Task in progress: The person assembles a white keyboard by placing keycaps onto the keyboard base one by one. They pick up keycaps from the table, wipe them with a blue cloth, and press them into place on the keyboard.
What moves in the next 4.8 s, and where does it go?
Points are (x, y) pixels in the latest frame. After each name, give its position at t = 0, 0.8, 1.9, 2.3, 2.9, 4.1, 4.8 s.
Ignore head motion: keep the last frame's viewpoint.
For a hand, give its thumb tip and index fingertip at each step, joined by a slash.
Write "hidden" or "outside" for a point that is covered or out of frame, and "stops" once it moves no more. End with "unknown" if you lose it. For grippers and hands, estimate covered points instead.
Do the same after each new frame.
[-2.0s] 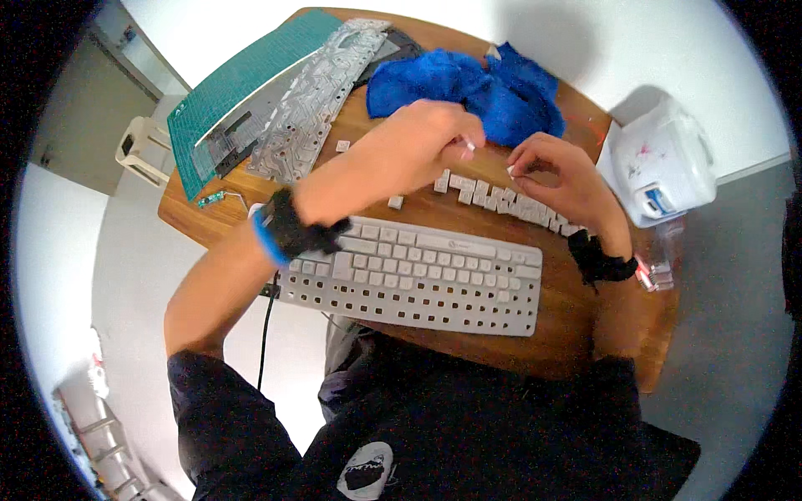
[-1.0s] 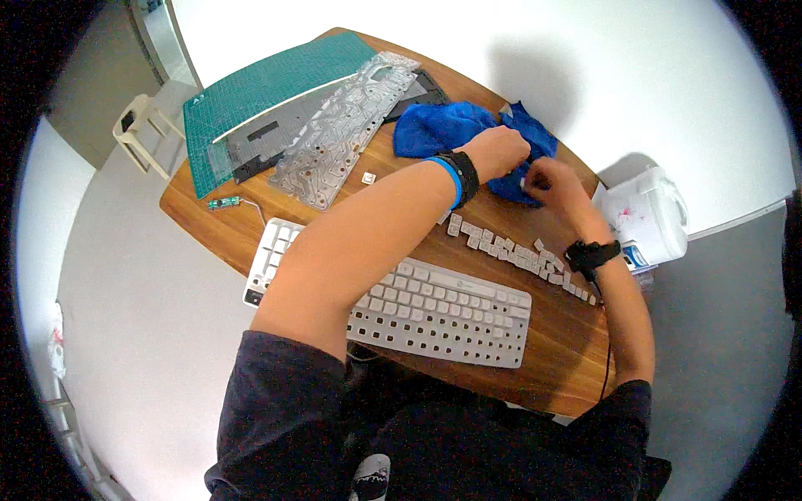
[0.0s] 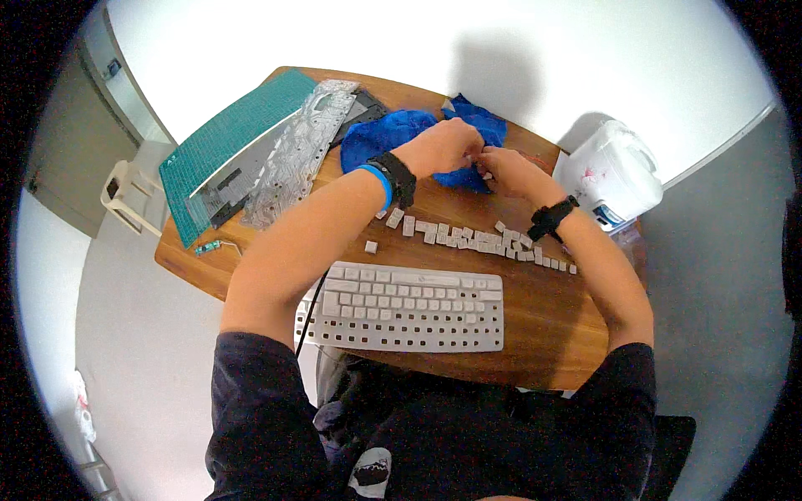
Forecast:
white keycap: hidden hidden hidden (392, 286) (392, 303) (395, 310) (393, 312)
white keycap: (486, 175) hidden hidden (461, 233) (446, 292) (454, 289) (457, 288)
left hand: (469, 159)/(470, 155) (444, 161)/(442, 156) (403, 176)/(415, 170) (387, 295)/(401, 280) (389, 313)/(396, 294) (384, 319)/(397, 306) (386, 316)/(392, 305)
right hand: (486, 173)/(480, 165) (485, 168)/(492, 160) (491, 159)/(487, 150) (467, 236)/(458, 227) (453, 300)/(443, 287) (460, 296)/(455, 286) (464, 296)/(458, 285)

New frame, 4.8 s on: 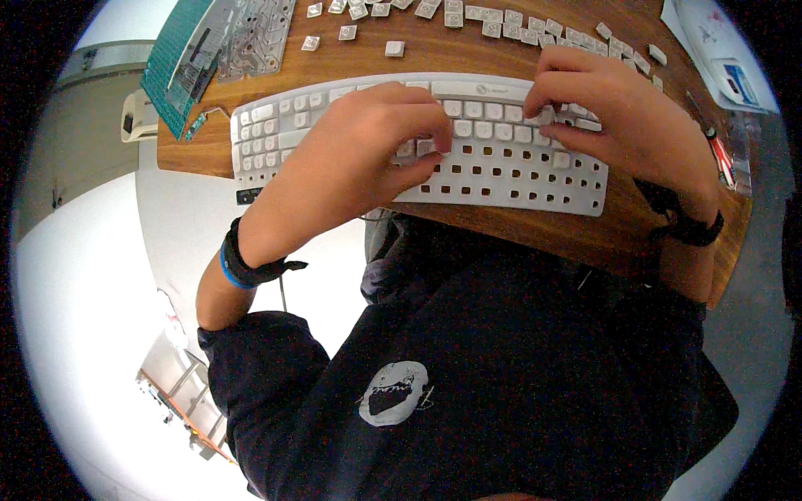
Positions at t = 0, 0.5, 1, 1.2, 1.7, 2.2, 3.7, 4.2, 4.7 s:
white keycap: (543, 116) (541, 117) (543, 121) (544, 124) (543, 129) (544, 124) (496, 141) (478, 144) (477, 153)
left hand: (429, 156)/(437, 139) (432, 166)/(449, 146) (425, 158)/(453, 146) (428, 158)/(450, 145) (430, 165)/(444, 143) (438, 164)/(450, 145) (390, 153)/(409, 110) stops
right hand: (553, 130)/(544, 111) (553, 132)/(541, 112) (555, 133)/(541, 115) (556, 137)/(540, 118) (555, 141)/(537, 122) (558, 137)/(540, 119) (510, 160)/(494, 131) (485, 155)/(479, 128) (486, 163)/(476, 140)

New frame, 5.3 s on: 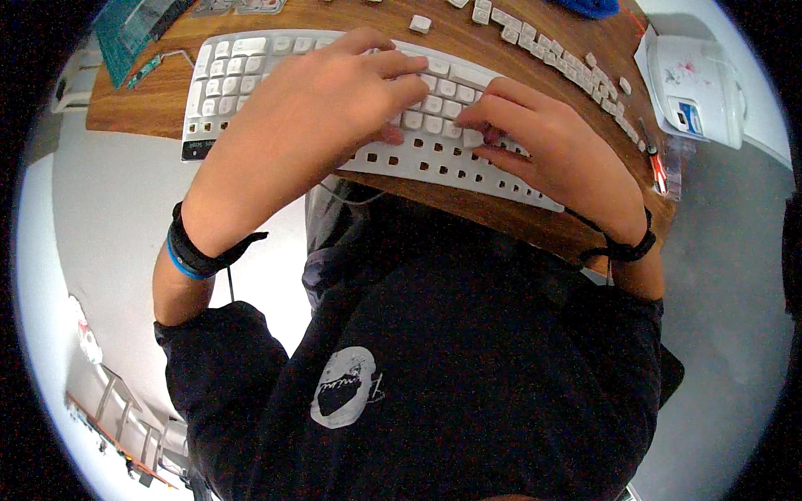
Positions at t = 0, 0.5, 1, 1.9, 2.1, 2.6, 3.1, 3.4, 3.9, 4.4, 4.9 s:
white keycap: (472, 138) (467, 127) (468, 114) (469, 136) (464, 130) (472, 129) (473, 135) (473, 134) (481, 137) stops
left hand: (383, 128)/(421, 82) (246, 77)/(267, 28) (274, 97)/(295, 50) (379, 130)/(411, 92) (384, 127)/(408, 89) (382, 127)/(408, 91) (381, 127)/(412, 92) (389, 127)/(422, 92) (392, 129)/(410, 95) (375, 135)/(404, 97) (387, 143)/(426, 90)
right hand: (483, 152)/(470, 125) (470, 145)/(475, 111) (480, 128)/(459, 108) (483, 154)/(482, 130) (484, 147)/(479, 130) (490, 147)/(488, 126) (496, 154)/(491, 138) (502, 156)/(487, 139) (549, 100)/(555, 87) (599, 60)/(598, 47) (590, 47)/(589, 36)

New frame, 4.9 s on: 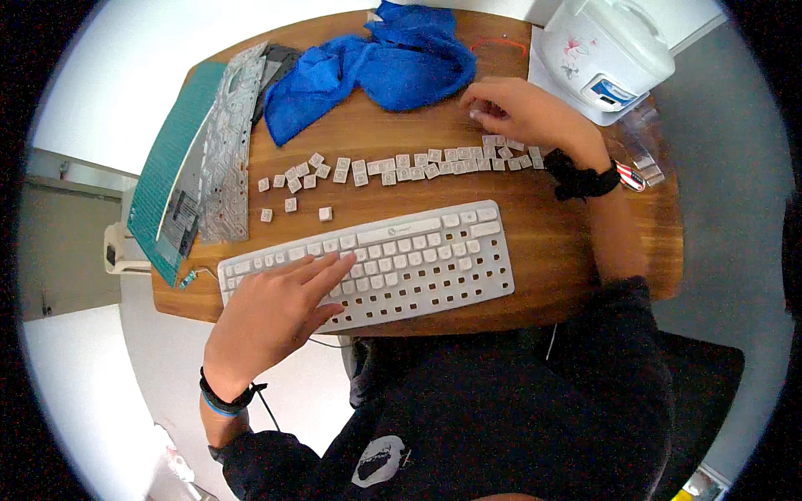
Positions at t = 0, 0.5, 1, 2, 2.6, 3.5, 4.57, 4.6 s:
white keycap: (476, 114) (515, 92) (514, 85) (431, 69) (463, 47) (442, 67) (435, 74) (435, 75)
white keycap: hidden hidden (473, 134) (408, 67) hidden hidden (403, 71) (402, 71)
left hand: (335, 309)/(344, 264) (486, 135)/(481, 125) (481, 131)/(476, 113) (407, 72)/(410, 64) (406, 68)/(410, 61) (417, 68)/(420, 58) (400, 73)/(401, 65) (402, 71)/(403, 64)
right hand: (477, 118)/(471, 107) (515, 96)/(511, 86) (514, 91)/(509, 80) (439, 66)/(432, 60) (466, 51)/(461, 45) (446, 71)/(438, 62) (436, 84)/(436, 72) (437, 85)/(437, 72)

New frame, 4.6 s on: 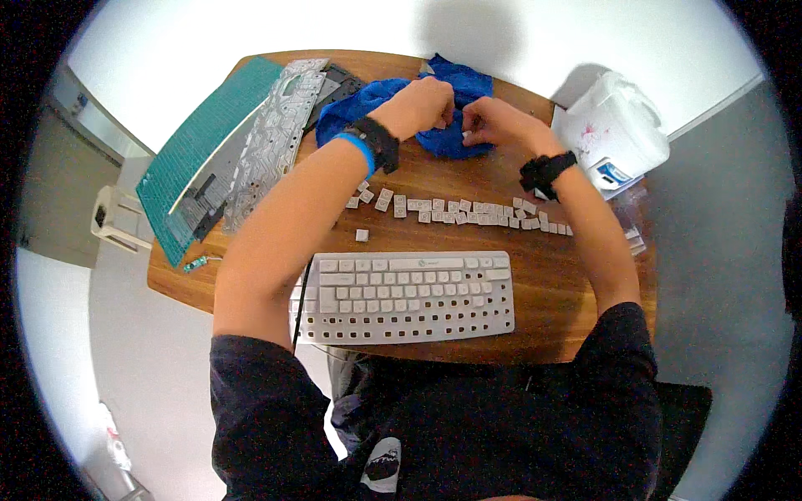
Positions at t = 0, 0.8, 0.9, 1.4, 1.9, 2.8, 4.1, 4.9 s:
white keycap: (466, 134) (455, 135) (456, 136) (453, 134) (461, 127) (427, 289) (431, 302) (432, 302)
left hand: (441, 124)/(443, 118) (431, 127)/(434, 123) (427, 127)/(431, 122) (422, 128)/(430, 121) (409, 119)/(405, 115) (370, 301)/(374, 280) (367, 305)/(376, 279) (364, 307)/(373, 287)
right hand: (467, 143)/(468, 132) (453, 148)/(458, 129) (455, 148)/(458, 128) (452, 140)/(450, 123) (458, 138)/(463, 121) (436, 298)/(426, 279) (441, 308)/(430, 292) (442, 310)/(431, 296)

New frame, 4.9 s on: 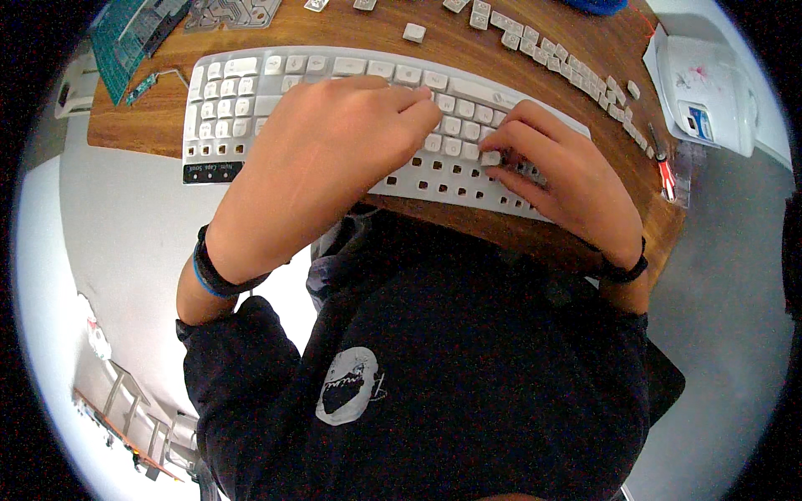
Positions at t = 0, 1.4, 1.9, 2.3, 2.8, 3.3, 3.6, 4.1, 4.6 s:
left hand: (397, 141)/(416, 113) (400, 141)/(433, 101) (405, 142)/(430, 99) (403, 141)/(425, 99) (406, 142)/(428, 99) (402, 143)/(424, 110) (402, 140)/(427, 104) (402, 134)/(422, 95) (400, 135)/(428, 94)
right hand: (498, 173)/(492, 150) (492, 166)/(487, 144) (494, 172)/(485, 141) (507, 183)/(494, 163) (501, 170)/(503, 147) (496, 173)/(510, 157) (498, 170)/(509, 158) (483, 165)/(476, 141) (484, 161)/(481, 143)

